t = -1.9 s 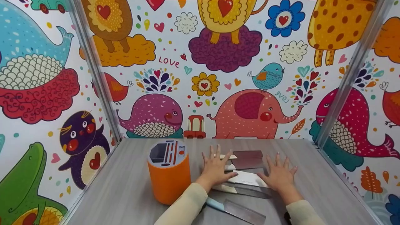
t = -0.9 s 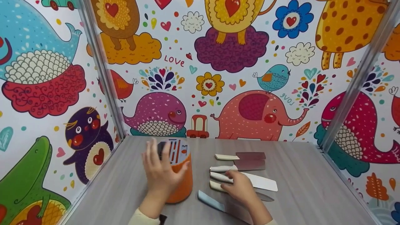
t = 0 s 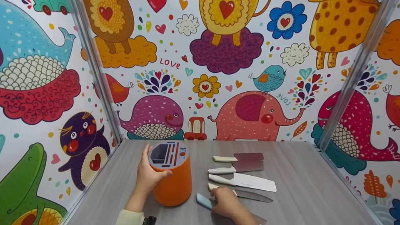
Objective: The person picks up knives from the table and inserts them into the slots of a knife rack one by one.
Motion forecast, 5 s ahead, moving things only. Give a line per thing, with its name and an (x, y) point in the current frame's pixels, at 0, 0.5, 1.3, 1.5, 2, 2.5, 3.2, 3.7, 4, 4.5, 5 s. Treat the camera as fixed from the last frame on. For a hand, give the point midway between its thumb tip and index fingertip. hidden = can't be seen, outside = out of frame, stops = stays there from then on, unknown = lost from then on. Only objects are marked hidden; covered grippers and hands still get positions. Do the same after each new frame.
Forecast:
knife with light blue handle: (225, 212) (226, 211) (228, 195) (223, 193) (214, 194) (210, 194) (200, 192) (187, 179) (176, 176) (166, 175) (162, 176)
left hand: (160, 158) (164, 159) (164, 159) (164, 159) (167, 163) (203, 177) (203, 177) (186, 168) (176, 164) (165, 161) (150, 163)
right hand: (212, 206) (214, 209) (215, 191) (215, 189) (208, 189) (204, 190) (200, 188) (202, 169) (189, 165) (186, 174) (185, 176)

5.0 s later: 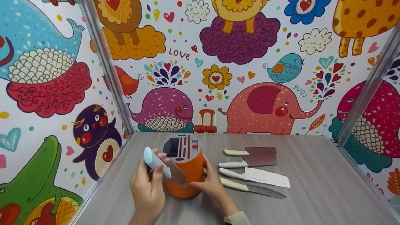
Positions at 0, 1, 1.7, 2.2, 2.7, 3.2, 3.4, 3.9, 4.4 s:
knife with light blue handle: (171, 174) (168, 135) (170, 133) (171, 135) (175, 136) (178, 138) stops
left hand: (160, 158) (162, 124) (164, 121) (165, 121) (171, 124) (176, 127) (177, 126) (170, 130) (169, 154)

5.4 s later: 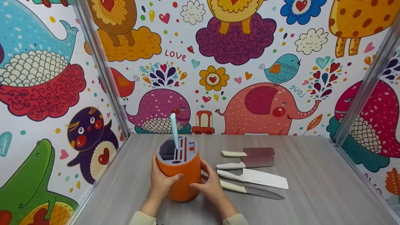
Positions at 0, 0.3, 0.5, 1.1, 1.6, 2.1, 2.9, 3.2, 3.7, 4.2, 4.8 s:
pointed knife with cream handle: (250, 191) (250, 191) (250, 191) (250, 191) (249, 190) (249, 191) (238, 180) (235, 175) (219, 177) (206, 183) (196, 188)
left hand: (170, 163) (171, 162) (171, 162) (171, 162) (171, 162) (170, 162) (170, 161) (170, 162) (165, 159) (175, 166) (194, 168)
right hand: (193, 173) (197, 171) (204, 175) (230, 188) (236, 192) (235, 191) (228, 177) (228, 170) (214, 172) (201, 177) (190, 182)

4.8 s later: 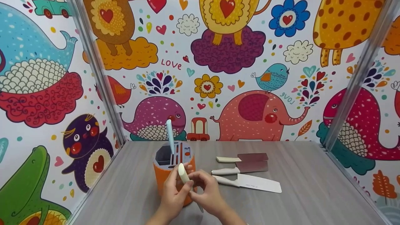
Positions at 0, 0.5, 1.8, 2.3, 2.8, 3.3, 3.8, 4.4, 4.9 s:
pointed knife with cream handle: (192, 191) (186, 190) (180, 177) (168, 154) (162, 149) (168, 141) (170, 143) (174, 146) (175, 147)
left hand: (189, 172) (191, 174) (177, 157) (159, 137) (150, 131) (166, 133) (169, 134) (175, 136) (177, 136)

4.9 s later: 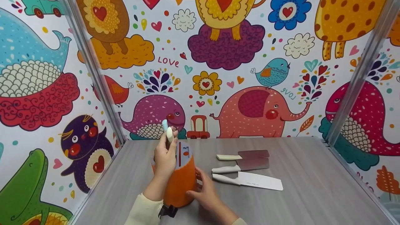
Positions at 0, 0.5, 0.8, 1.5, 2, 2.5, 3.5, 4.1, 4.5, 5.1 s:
all-white cleaver: (248, 179) (248, 179) (248, 179) (248, 179) (248, 179) (248, 179) (248, 181) (248, 185) (246, 184) (238, 170)
left hand: (175, 136) (163, 142) (160, 157) (163, 166) stops
right hand: (190, 181) (189, 181) (190, 182) (190, 181) (191, 181) (221, 176) (230, 182) (229, 184) (225, 181) (231, 160)

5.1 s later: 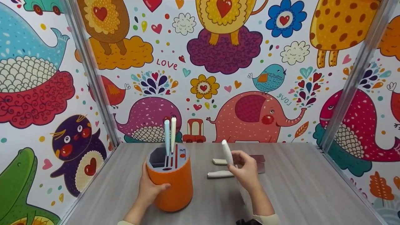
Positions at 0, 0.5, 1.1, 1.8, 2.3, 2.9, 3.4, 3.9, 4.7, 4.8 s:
all-white cleaver: (236, 173) (229, 170) (214, 175) (189, 193) (187, 197) (182, 196) (179, 192) (176, 190) (169, 172) (167, 169)
left hand: (161, 169) (161, 169) (138, 161) (179, 174) (187, 177) (182, 178) (180, 176) (175, 174) (162, 157) (160, 155)
right hand: (228, 163) (229, 159) (212, 164) (185, 182) (181, 186) (187, 180) (201, 174) (190, 183) (185, 183) (186, 184)

